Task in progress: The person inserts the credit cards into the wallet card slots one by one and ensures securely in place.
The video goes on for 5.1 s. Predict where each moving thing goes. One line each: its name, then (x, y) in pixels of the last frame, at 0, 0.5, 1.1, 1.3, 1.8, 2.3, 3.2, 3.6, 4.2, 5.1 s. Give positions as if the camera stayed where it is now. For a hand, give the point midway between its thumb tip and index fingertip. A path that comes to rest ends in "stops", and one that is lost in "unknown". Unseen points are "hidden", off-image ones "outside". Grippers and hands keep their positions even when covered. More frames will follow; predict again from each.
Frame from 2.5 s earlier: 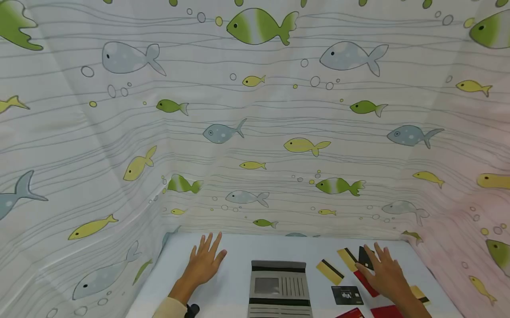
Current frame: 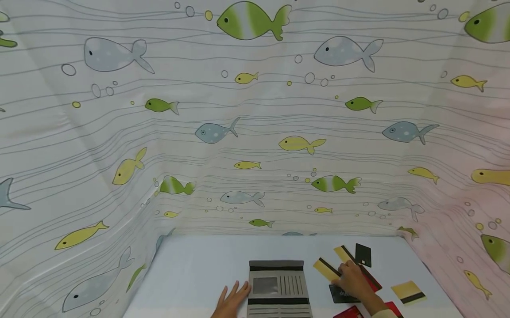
gold card with black stripe: (327, 269) (327, 270) (326, 269) (326, 269) (328, 263) (318, 259) (275, 282) (272, 285) (266, 287) (261, 288)
right hand: (332, 280) (333, 280) (332, 277) (334, 274) (336, 265) (327, 261) (281, 282) (277, 286) (273, 289) (268, 293)

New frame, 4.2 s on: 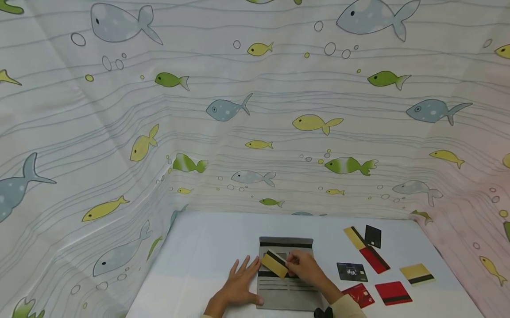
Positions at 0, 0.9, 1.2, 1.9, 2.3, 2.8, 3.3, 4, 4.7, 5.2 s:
gold card with black stripe: (275, 264) (270, 265) (271, 267) (275, 271) (274, 274) (274, 276) stops
right hand: (281, 266) (277, 270) (278, 270) (279, 267) (277, 268) (277, 272) (276, 278) (276, 282) stops

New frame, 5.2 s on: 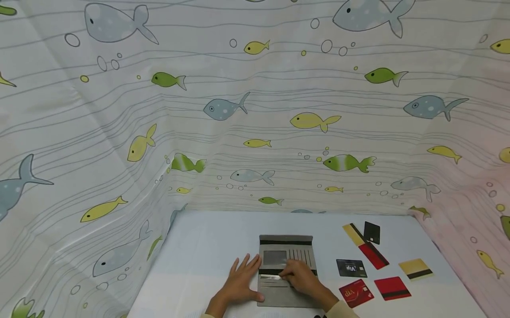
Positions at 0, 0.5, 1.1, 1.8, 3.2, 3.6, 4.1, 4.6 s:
black VIP card: (351, 268) (351, 268) (351, 268) (351, 268) (351, 267) (352, 266) (352, 264) (350, 257)
right hand: (276, 280) (275, 281) (282, 272) (338, 256) (353, 270) (354, 269) (360, 263) (360, 258)

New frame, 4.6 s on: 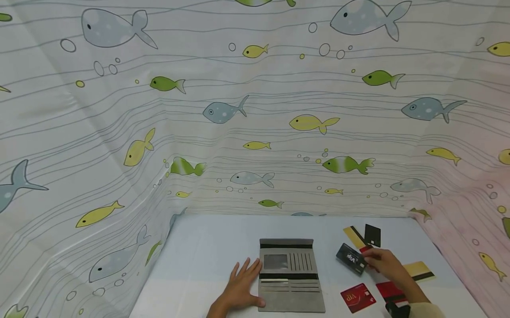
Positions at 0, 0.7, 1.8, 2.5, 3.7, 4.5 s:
black VIP card: (351, 259) (328, 261) (284, 265) (271, 272) stops
right hand: (362, 260) (337, 261) (291, 267) (279, 273) stops

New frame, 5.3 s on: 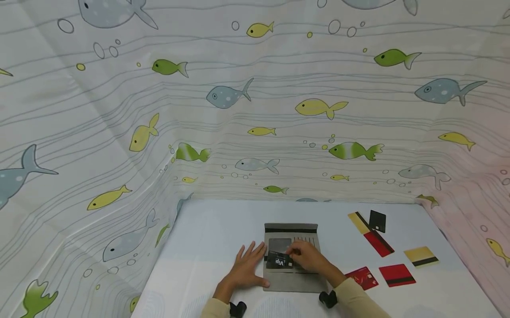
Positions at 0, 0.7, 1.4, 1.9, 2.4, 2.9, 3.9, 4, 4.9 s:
right hand: (284, 258) (283, 264) (282, 269) (282, 270) (281, 268) (281, 267) (290, 262) (300, 264) (362, 279)

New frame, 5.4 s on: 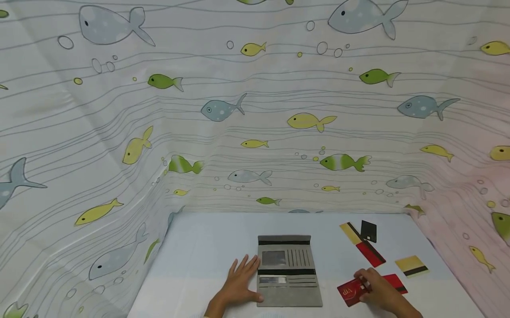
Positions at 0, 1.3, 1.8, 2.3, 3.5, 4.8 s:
red VIP card: (355, 291) (357, 292) (357, 292) (351, 286) (308, 274) (272, 271)
right hand: (353, 292) (360, 287) (361, 288) (356, 284) (313, 273) (277, 271)

